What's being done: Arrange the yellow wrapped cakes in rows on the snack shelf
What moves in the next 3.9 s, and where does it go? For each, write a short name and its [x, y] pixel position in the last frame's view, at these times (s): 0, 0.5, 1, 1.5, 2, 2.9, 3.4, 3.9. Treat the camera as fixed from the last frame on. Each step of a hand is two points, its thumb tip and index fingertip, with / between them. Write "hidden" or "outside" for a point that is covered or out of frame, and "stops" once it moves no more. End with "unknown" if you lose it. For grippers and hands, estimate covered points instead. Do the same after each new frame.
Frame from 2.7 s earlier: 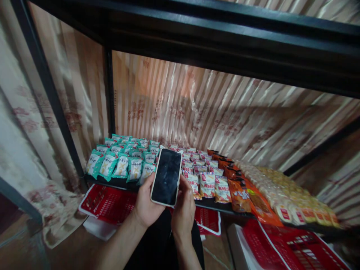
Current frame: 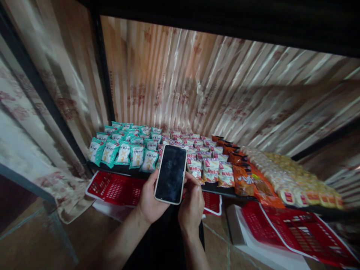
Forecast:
smartphone in a light case: [171, 174] [171, 175] [171, 176] [171, 175] [169, 175] [165, 176] [156, 185] [152, 180]
left hand: [161, 169]/[175, 168] [161, 169]/[175, 169] [162, 170]/[175, 171] [162, 170]/[174, 170] [158, 168]/[173, 168] [154, 171]/[170, 169] [144, 177]/[159, 177] [140, 173]/[155, 171]

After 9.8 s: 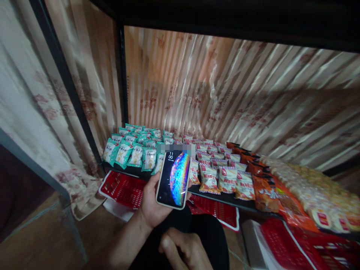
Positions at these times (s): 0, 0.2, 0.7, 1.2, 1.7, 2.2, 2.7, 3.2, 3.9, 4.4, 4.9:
smartphone in a light case: [174, 177] [173, 179] [159, 183] [158, 182] [160, 177] [166, 179] [167, 182] [165, 182] [168, 187] [168, 188] [171, 190]
left hand: [163, 171]/[177, 169] [161, 172]/[177, 170] [146, 176]/[162, 174] [146, 176]/[161, 174] [150, 173]/[163, 171] [154, 175]/[168, 172] [155, 177]/[168, 174] [154, 177]/[169, 174] [157, 180]/[174, 180] [158, 181]/[175, 182] [160, 182]/[177, 184]

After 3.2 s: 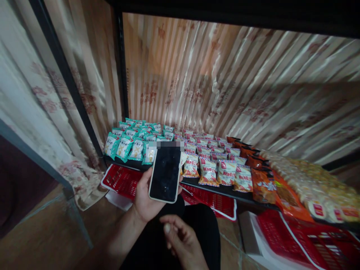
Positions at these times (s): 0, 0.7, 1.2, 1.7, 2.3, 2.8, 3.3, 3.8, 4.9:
smartphone in a light case: [165, 173] [168, 177] [168, 179] [171, 181] [171, 190] [174, 200] [173, 200] [165, 190] [174, 189]
left hand: [154, 168]/[169, 166] [158, 171]/[174, 171] [158, 172]/[174, 172] [160, 173]/[177, 174] [161, 181]/[179, 184] [162, 189]/[179, 194] [163, 187]/[178, 193] [155, 182]/[170, 185] [164, 179]/[178, 183]
right hand: [166, 224]/[158, 222] [198, 189]/[185, 174] [199, 193]/[185, 177] [202, 195]/[189, 179] [202, 206]/[189, 188] [205, 221]/[191, 200] [204, 220]/[192, 199] [194, 206]/[183, 190] [200, 203]/[190, 189]

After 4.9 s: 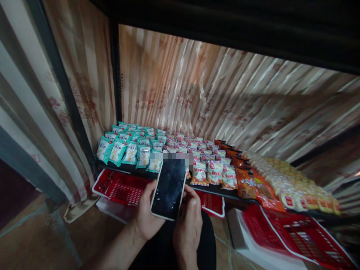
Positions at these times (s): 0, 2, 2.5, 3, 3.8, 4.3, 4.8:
smartphone in a light case: [169, 187] [160, 218] [140, 227] [126, 208] [118, 188] [114, 189] [111, 186]
left hand: [159, 179]/[173, 182] [144, 206]/[166, 203] [124, 215]/[147, 208] [112, 198]/[134, 189] [107, 180]/[126, 176] [103, 183]/[121, 176] [100, 181]/[120, 175]
right hand: [193, 198]/[183, 187] outside/[221, 264] outside/[177, 237] outside/[129, 221] [117, 230]/[117, 199] [113, 235]/[113, 200] [101, 227]/[104, 198]

